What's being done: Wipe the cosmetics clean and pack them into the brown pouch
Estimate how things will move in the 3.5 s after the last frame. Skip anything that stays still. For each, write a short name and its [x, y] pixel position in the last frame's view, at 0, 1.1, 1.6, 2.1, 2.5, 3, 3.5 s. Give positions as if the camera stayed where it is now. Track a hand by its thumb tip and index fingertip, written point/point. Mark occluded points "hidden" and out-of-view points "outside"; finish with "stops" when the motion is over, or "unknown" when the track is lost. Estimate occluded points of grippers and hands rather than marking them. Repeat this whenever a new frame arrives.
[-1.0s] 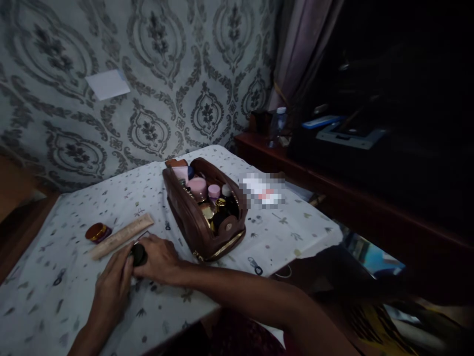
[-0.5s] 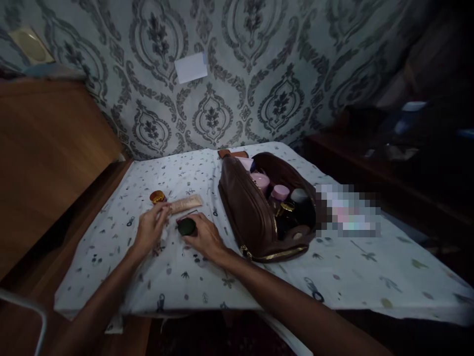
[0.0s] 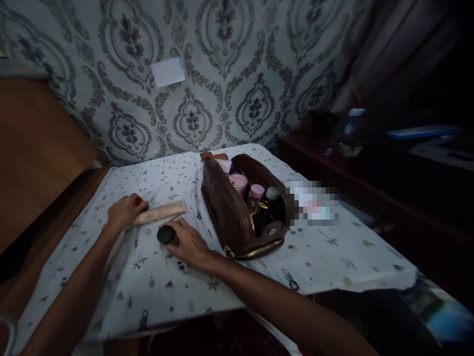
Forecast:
amber jar with gold lid: [139, 204] [165, 242] [165, 239] [171, 231] [175, 224] [168, 220] [168, 222]
white wipe: hidden hidden hidden [182, 230] [165, 224] [165, 230] [154, 228]
left hand: [147, 201]/[139, 203] [171, 242]/[171, 234] [172, 240]/[167, 232] [178, 233]/[191, 221] [163, 229]/[169, 210] [177, 237]/[161, 210] [169, 232]/[156, 207]
right hand: [165, 245]/[162, 227] [153, 263]/[160, 248] [154, 258]/[166, 248] unknown

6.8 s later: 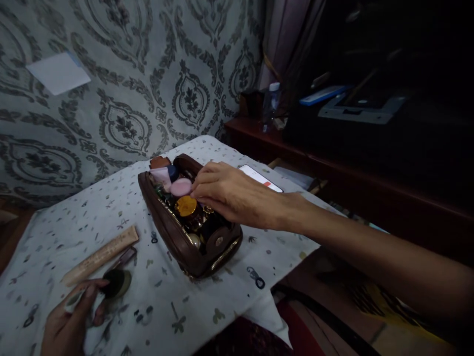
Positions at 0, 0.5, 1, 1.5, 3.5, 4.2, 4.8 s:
green jar with dark lid: [116, 284] [116, 284] [116, 284] hidden [110, 298] [98, 300] [98, 300]
white wipe: hidden hidden [53, 324] [121, 286] hidden [79, 302] [90, 319]
right hand: [201, 199]/[196, 209] [211, 190]/[193, 182] [225, 257]/[193, 255] [121, 302]/[109, 284] [90, 348]/[100, 297] [90, 330]/[101, 288] [84, 308]/[92, 303]

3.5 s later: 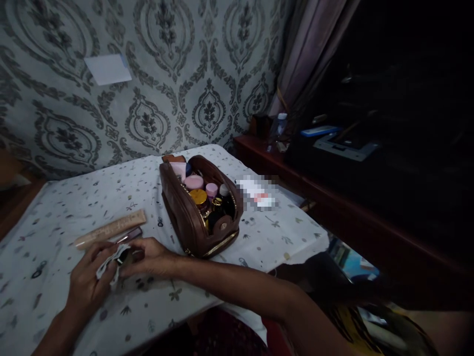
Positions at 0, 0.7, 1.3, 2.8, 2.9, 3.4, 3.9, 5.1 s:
green jar with dark lid: [126, 257] [116, 257] [116, 257] [113, 257] [118, 255] [120, 248] [115, 257] [113, 254]
white wipe: hidden [101, 255] [108, 271] [89, 263] [101, 252] [109, 255] [98, 258] [96, 262]
right hand: [112, 288]/[115, 257] [110, 277]/[118, 249] [110, 256]/[111, 258] [112, 260]/[122, 247] [115, 255]/[125, 243] [113, 265]/[119, 242] [116, 251]/[118, 239] [116, 254]/[123, 246]

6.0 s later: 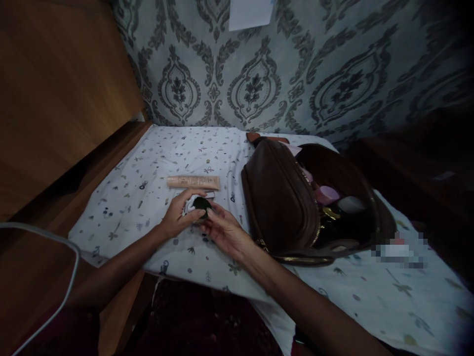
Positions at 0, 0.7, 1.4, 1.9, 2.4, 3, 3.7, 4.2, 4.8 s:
green jar with dark lid: [201, 208] [203, 213] [199, 215] [198, 210] [204, 216] [203, 209] [206, 202] [209, 201] [209, 207]
white wipe: [189, 206] [190, 209] [187, 207] [188, 208] [196, 209] [192, 202] [190, 205] [194, 210] [200, 211]
left hand: [204, 209]/[206, 196] [206, 208]/[209, 203] [203, 201]/[209, 208] [191, 191]/[206, 197] [201, 204]/[211, 202] [191, 198]/[208, 193] [202, 209]/[204, 189] [201, 209]/[208, 186] [201, 224]/[214, 193]
right hand: [206, 210]/[206, 202] [207, 208]/[206, 205] [200, 219]/[201, 206] [202, 215]/[203, 205] [194, 226]/[202, 213] [212, 206]/[204, 207] [208, 209]/[209, 203] [207, 210]/[217, 207] [213, 202]/[206, 210]

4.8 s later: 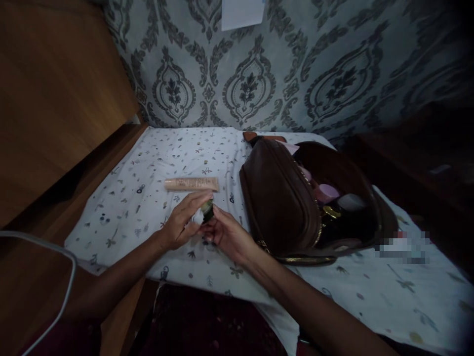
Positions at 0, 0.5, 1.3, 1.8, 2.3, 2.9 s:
green jar with dark lid: [207, 211] [203, 220] [191, 221] [201, 221] [199, 226] [202, 218]
white wipe: [198, 216] [189, 212] [182, 221] [196, 208] [192, 210] [184, 225]
left hand: [200, 229]/[212, 197] [201, 207]/[210, 200] [198, 194]/[207, 211] [202, 203]/[211, 200] [205, 214]/[212, 207] [200, 202]/[211, 206]
right hand: [211, 206]/[204, 214] [190, 227]/[193, 216] [194, 234]/[193, 211] [194, 229]/[199, 208] [192, 234]/[195, 211] [197, 226]/[196, 203]

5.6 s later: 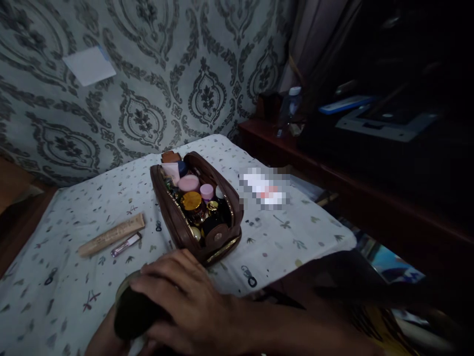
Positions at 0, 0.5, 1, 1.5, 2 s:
green jar with dark lid: [135, 310] [141, 315] [142, 322] [148, 314] [148, 319]
right hand: [130, 334]/[125, 285] [141, 339]/[134, 294] [150, 347]/[122, 337] [149, 344]/[135, 306] outside/[134, 325]

